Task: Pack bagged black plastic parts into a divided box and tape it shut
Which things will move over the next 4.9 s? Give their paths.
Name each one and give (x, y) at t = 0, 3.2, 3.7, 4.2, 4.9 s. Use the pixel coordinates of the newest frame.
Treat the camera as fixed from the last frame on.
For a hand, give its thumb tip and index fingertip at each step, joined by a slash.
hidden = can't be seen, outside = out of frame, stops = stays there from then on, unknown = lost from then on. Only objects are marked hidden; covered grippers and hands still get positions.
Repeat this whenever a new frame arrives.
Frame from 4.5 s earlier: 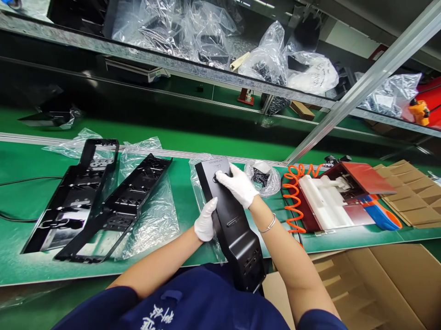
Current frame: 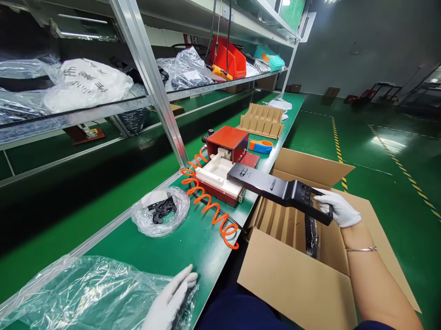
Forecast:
long black plastic panel: (279, 190) hidden (211, 203) (246, 182) (281, 213)
left hand: (186, 279)/(192, 267) (91, 294)/(100, 279) (163, 283)/(162, 261) (172, 279)/(170, 263) (155, 274)/(145, 244)
right hand: (315, 196)/(308, 191) outside outside (279, 193)/(283, 187) (336, 207)/(350, 174)

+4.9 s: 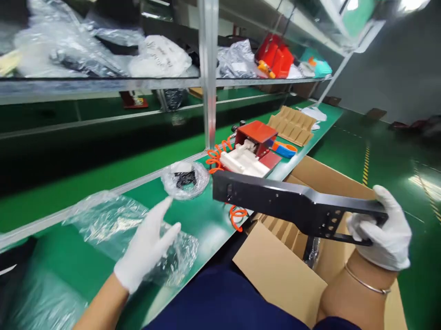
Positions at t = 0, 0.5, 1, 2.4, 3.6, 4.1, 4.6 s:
long black plastic panel: (296, 205) (183, 177) (133, 175) (139, 179) (131, 180) (129, 192) (159, 195)
left hand: (178, 222)/(172, 198) (181, 224)/(178, 217) (154, 212)/(157, 208) (136, 185)/(163, 180) (127, 185)/(157, 182) unknown
right hand: (353, 215)/(377, 188) (219, 188)/(217, 167) (177, 213)/(184, 190) (180, 228)/(181, 195) (183, 226)/(180, 200) (186, 246)/(181, 228) (176, 204)/(181, 196)

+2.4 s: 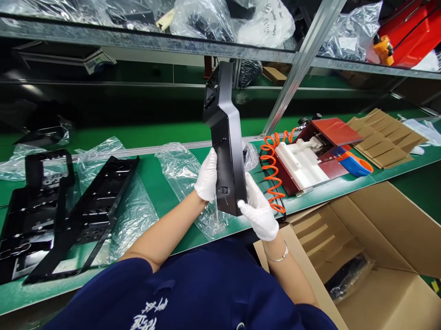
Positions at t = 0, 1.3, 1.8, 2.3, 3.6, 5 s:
long black plastic panel: (226, 142) (221, 140) (216, 150) (237, 161) (259, 184) (252, 204)
right hand: (240, 196)/(242, 170) (242, 196)/(242, 173) (234, 213)/(232, 197) (247, 175)/(249, 170) (311, 184)/(310, 182) (306, 217)/(326, 205)

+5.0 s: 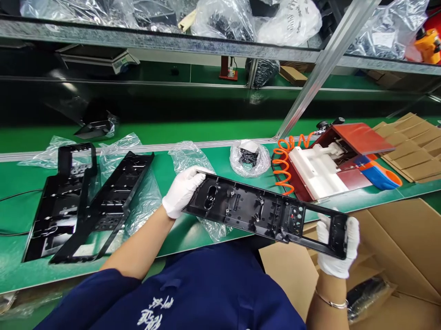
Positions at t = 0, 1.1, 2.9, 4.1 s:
long black plastic panel: (262, 213) (262, 219) (255, 228) (222, 184)
clear plastic bag: (193, 170) (193, 170) (200, 185) (211, 174)
left hand: (209, 173)/(209, 175) (217, 174)/(217, 173) (245, 216)/(241, 222) (247, 209)/(243, 213)
right hand: (320, 231)/(345, 221) (352, 245)/(340, 257) (301, 251)/(304, 269) (258, 207)/(260, 198)

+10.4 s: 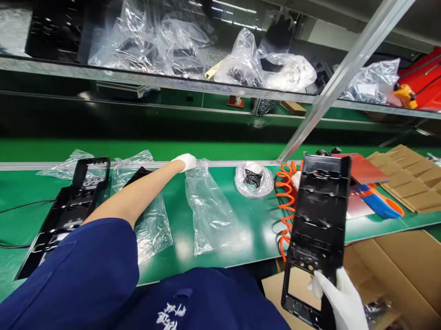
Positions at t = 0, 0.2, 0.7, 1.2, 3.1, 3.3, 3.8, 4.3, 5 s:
long black plastic panel: (317, 234) (291, 236) (276, 236) (279, 242) (263, 228) (260, 221) (203, 205) (205, 208) (235, 222)
clear plastic bag: (208, 207) (207, 223) stops
left hand: (202, 162)/(199, 163) (231, 165)/(232, 160) (227, 183)/(230, 182) (220, 198)/(224, 190) (195, 181)/(216, 183) (197, 173)/(216, 180) (181, 173)/(196, 173) (186, 183)/(204, 179) (214, 195)/(231, 189)
right hand: (315, 266)/(316, 269) (302, 267)/(298, 247) (343, 282)/(337, 253) (370, 283)/(361, 264) (355, 265)/(348, 252) (329, 266)/(335, 249) (239, 221)/(237, 213) (245, 182)/(250, 179) (239, 178)/(243, 180)

